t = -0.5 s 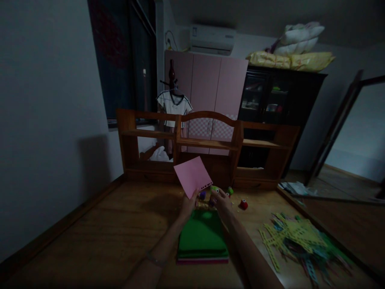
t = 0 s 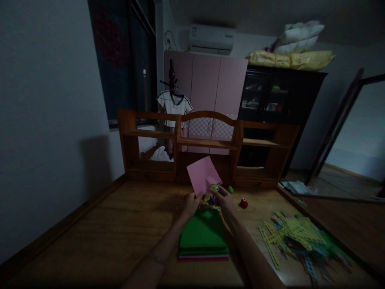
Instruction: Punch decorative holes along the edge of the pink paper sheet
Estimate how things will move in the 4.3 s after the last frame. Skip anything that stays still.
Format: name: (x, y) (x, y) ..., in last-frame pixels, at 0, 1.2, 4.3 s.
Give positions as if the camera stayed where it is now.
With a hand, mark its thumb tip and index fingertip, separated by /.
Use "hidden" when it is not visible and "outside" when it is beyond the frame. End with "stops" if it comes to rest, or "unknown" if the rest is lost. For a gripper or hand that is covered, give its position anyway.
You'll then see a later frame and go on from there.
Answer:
right hand: (213, 190)/(213, 186) (214, 191)/(212, 184) (211, 194)/(210, 195)

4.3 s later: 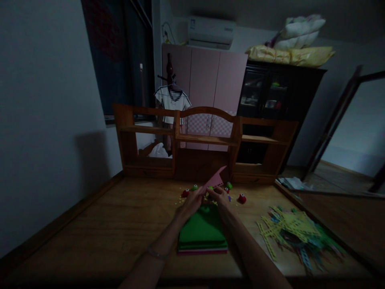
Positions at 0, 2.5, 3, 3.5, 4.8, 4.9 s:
pink paper sheet: hidden (195, 171) (193, 171) hidden (204, 173) (205, 173)
right hand: (210, 190)/(209, 191) (218, 182)/(214, 184) (212, 187)/(214, 183) (211, 187)/(211, 185) (205, 192)/(205, 188) (205, 192)/(205, 188)

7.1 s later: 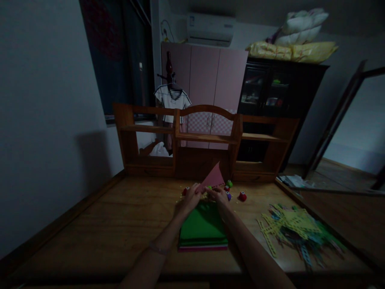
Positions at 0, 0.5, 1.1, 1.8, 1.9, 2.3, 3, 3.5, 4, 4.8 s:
pink paper sheet: (214, 177) (206, 172) (197, 170) (197, 169) (198, 170) (198, 170) (199, 170) (187, 168) (182, 170) (181, 170)
small green craft punch: (209, 189) (209, 189) (207, 189) (211, 186) (211, 186) (212, 186) (210, 185) (209, 185) (218, 184) (218, 184)
left hand: (203, 189)/(205, 186) (204, 187)/(203, 188) (199, 184)/(198, 189) (199, 184)/(198, 190) (199, 184)/(198, 190) (199, 184)/(198, 190) (199, 184)/(198, 190) (194, 183)/(194, 185) (192, 182)/(192, 184) (191, 181)/(192, 184)
right hand: (207, 189)/(209, 192) (208, 188)/(209, 192) (205, 189)/(205, 189) (215, 181)/(208, 188) (215, 181)/(208, 189) (217, 180)/(208, 188) (210, 185)/(209, 185) (208, 188)/(211, 184) (217, 185)/(220, 181) (220, 182)/(220, 182)

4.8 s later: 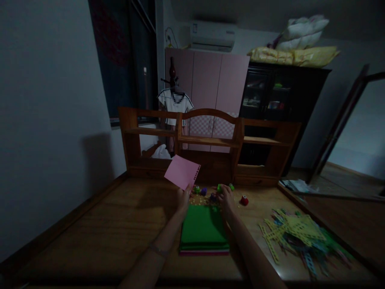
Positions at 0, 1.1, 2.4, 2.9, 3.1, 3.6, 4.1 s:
pink paper sheet: (182, 173) (182, 173) (185, 174) (190, 172) (195, 172) stops
small green craft punch: (220, 187) hidden (217, 184) (213, 186) stops
left hand: (192, 184)/(193, 187) (192, 184)/(193, 189) (197, 185)/(195, 183) (199, 185)/(197, 183) (201, 186)/(200, 186) stops

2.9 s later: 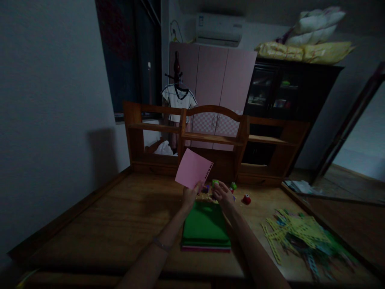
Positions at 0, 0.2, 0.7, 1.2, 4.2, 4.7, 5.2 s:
pink paper sheet: (193, 169) (198, 169) (200, 169) (201, 169) (210, 172) (214, 177) (212, 174)
left hand: (202, 182)/(199, 180) (203, 183)/(203, 184) (204, 183)/(202, 181) (204, 184)/(202, 182) (204, 183)/(205, 188) (206, 187)/(209, 188) (207, 185)/(208, 189)
right hand: (216, 186)/(216, 182) (213, 188)/(214, 183) (211, 189)/(211, 184) (213, 188)/(211, 184) (209, 191)/(209, 187) stops

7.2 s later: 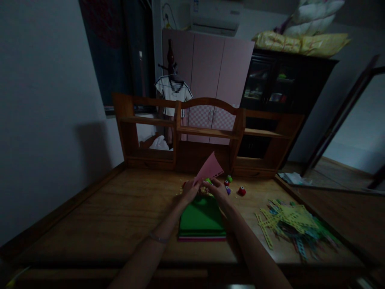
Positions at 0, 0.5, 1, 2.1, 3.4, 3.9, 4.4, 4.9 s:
pink paper sheet: (211, 167) (211, 170) (211, 175) (199, 161) (191, 161) (190, 160) (184, 160) (184, 160)
small green craft punch: (208, 182) (208, 183) hidden (212, 180) (215, 179) (216, 181) (220, 177) (218, 178)
left hand: (203, 179)/(204, 184) (205, 181)/(205, 184) (204, 184)/(205, 182) (198, 176)/(198, 176) (196, 176)/(196, 185) (195, 175)/(196, 186) (191, 174)/(193, 185) (192, 174)/(193, 185)

